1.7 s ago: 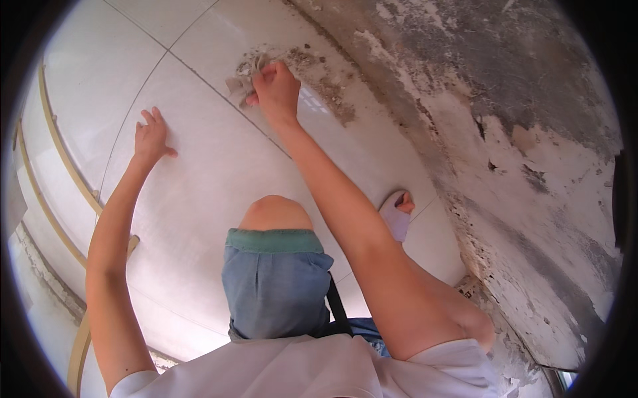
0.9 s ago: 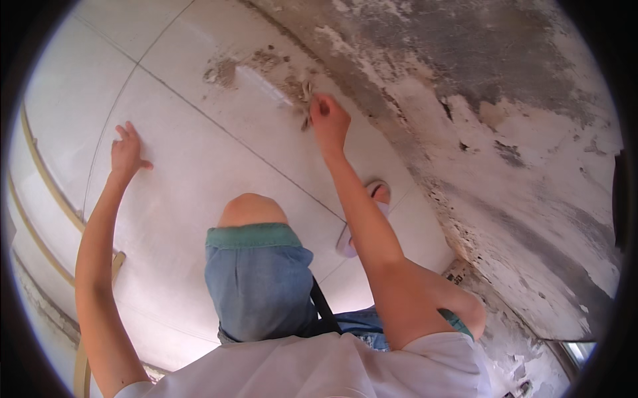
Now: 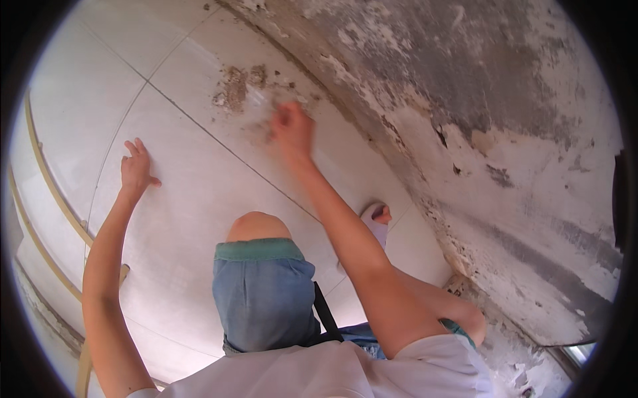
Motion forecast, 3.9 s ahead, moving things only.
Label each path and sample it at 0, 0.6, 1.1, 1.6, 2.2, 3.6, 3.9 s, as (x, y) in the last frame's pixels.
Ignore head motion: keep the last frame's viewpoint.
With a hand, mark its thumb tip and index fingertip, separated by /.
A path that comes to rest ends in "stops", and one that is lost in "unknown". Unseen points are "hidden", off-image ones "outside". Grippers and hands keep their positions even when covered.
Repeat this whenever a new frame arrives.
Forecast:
small dirty gray rag: (267, 124) (257, 77) (296, 92) (242, 51) (305, 77) (237, 19) (276, 146)
left hand: (154, 186)/(135, 137) (162, 181)/(142, 132) (162, 188)/(139, 138) (165, 186)/(140, 137) (163, 187)/(140, 138) (170, 183)/(147, 137) (163, 190)/(139, 145)
right hand: (279, 115)/(283, 112) (269, 79)/(273, 75) (296, 91)/(304, 83) (244, 58)/(243, 47) (301, 88)/(305, 73) (235, 23)/(235, 14) (273, 153)/(285, 158)

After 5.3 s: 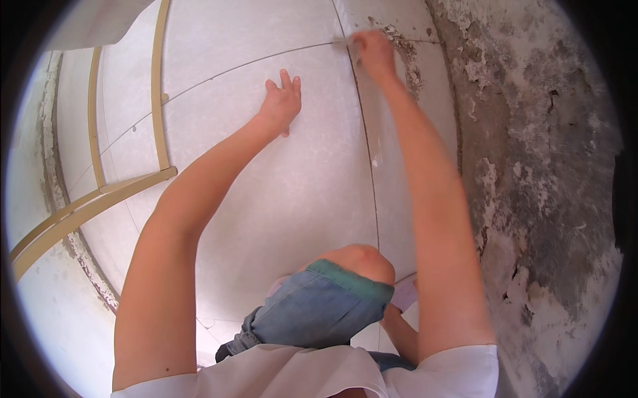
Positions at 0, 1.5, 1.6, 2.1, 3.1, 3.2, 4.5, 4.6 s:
small dirty gray rag: (350, 46) (361, 133) stops
left hand: (275, 135)/(291, 82) (237, 198)/(239, 163) (235, 197)/(238, 163) (231, 191)/(235, 160) (415, 364)/(418, 357) (414, 364)/(417, 358) (409, 369)/(410, 363) (403, 371)/(403, 360)
right hand: (349, 50)/(346, 48) (350, 345)/(364, 332) (342, 345)/(350, 331) outside (393, 368)/(392, 360) (392, 360)/(390, 350) (376, 345)/(379, 329) (384, 366)/(388, 345)

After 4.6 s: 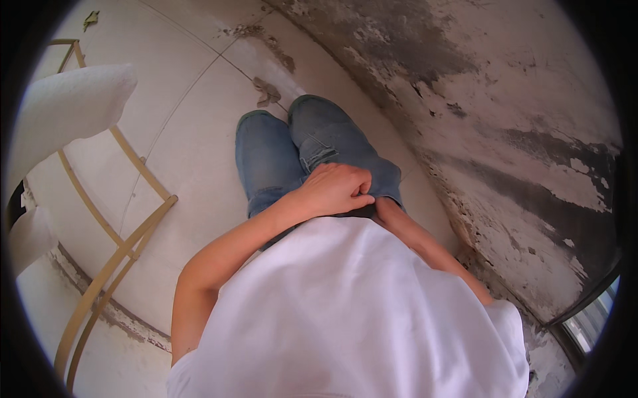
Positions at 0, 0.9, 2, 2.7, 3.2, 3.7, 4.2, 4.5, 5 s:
small dirty gray rag: (266, 93) (266, 93) (236, 183) (233, 132) (231, 65) (317, 96) (259, 55) (214, 27) (246, 46)
left hand: (366, 199)/(359, 190) (196, 160)/(195, 141) (156, 176)/(151, 162) (164, 196)/(161, 185) (167, 90)/(169, 83) (150, 65)/(140, 46) (151, 75)/(143, 48) stops
right hand: (368, 215)/(364, 201) (295, 99)/(289, 97) (241, 188)/(242, 187) (240, 132)/(237, 131) (240, 70)/(235, 67) (322, 94)/(324, 91) (264, 52)/(265, 51) (219, 26)/(219, 23) (249, 48)/(249, 45)

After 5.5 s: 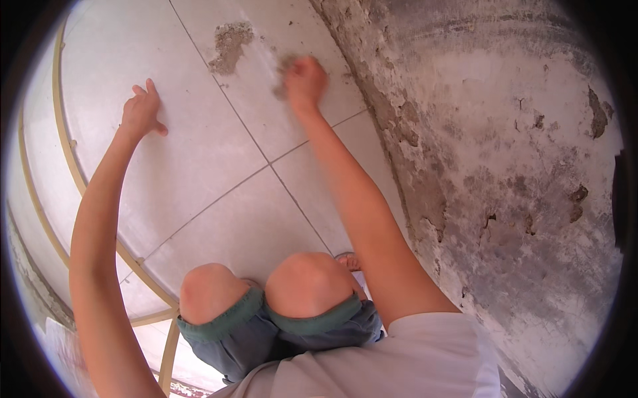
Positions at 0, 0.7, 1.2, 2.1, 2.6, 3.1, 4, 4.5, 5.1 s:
small dirty gray rag: (286, 75) (354, 240) (195, 78) (387, 189) (336, 122) (344, 83) (240, 82) (271, 34) (301, 7)
right hand: (296, 68)/(297, 65) (358, 237)/(360, 236) (197, 58)/(200, 41) (384, 196)/(390, 190) (342, 141)/(348, 124) (338, 95)/(346, 81) (248, 77)/(245, 65) (278, 46)/(278, 32) (297, 13)/(303, 2)

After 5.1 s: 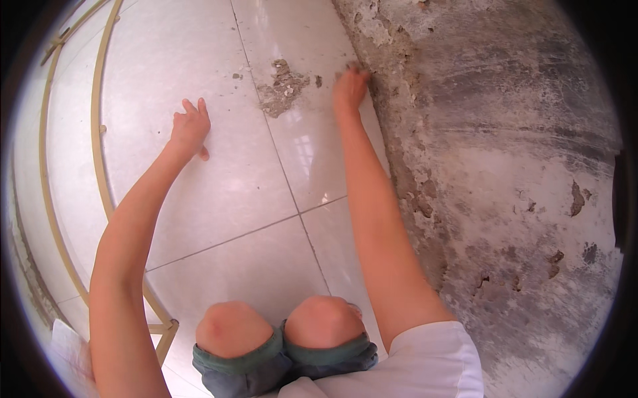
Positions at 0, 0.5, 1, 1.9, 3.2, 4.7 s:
small dirty gray rag: (349, 71) (353, 192) (375, 184) (343, 106) (363, 212) (285, 138)
right hand: (344, 76)/(351, 66) (356, 207)/(356, 188) (373, 195)/(382, 180) (344, 122)/(346, 105) (367, 210)/(367, 207) (287, 151)/(284, 133)

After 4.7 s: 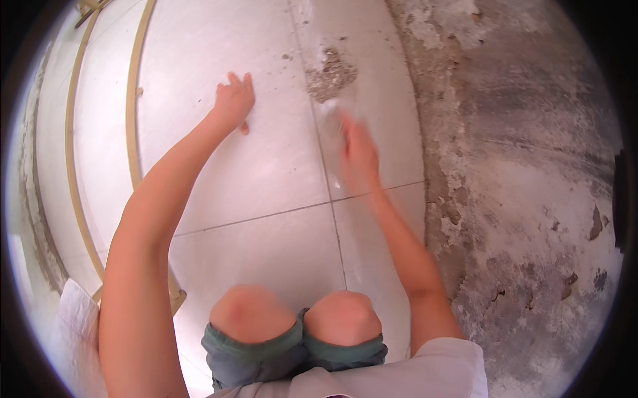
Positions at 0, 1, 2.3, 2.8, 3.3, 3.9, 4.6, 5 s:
small dirty gray rag: (337, 124) (288, 86) (186, 161) (232, 91) (251, 12) (91, 95) (110, 54) (148, 45)
left hand: (237, 133)/(243, 74) (185, 141)/(190, 108) (153, 158)/(147, 136) (165, 145)/(163, 124) (145, 89)/(151, 76) (92, 97)/(90, 98) (111, 58)/(110, 57) (145, 48)/(148, 44)
right hand: (337, 138)/(336, 120) (276, 105)/(279, 101) (194, 162)/(191, 159) (246, 85)/(236, 79) (250, 14)/(246, 12) (239, 34)/(236, 10) (239, 41)/(233, 13) (240, 40)/(234, 11)

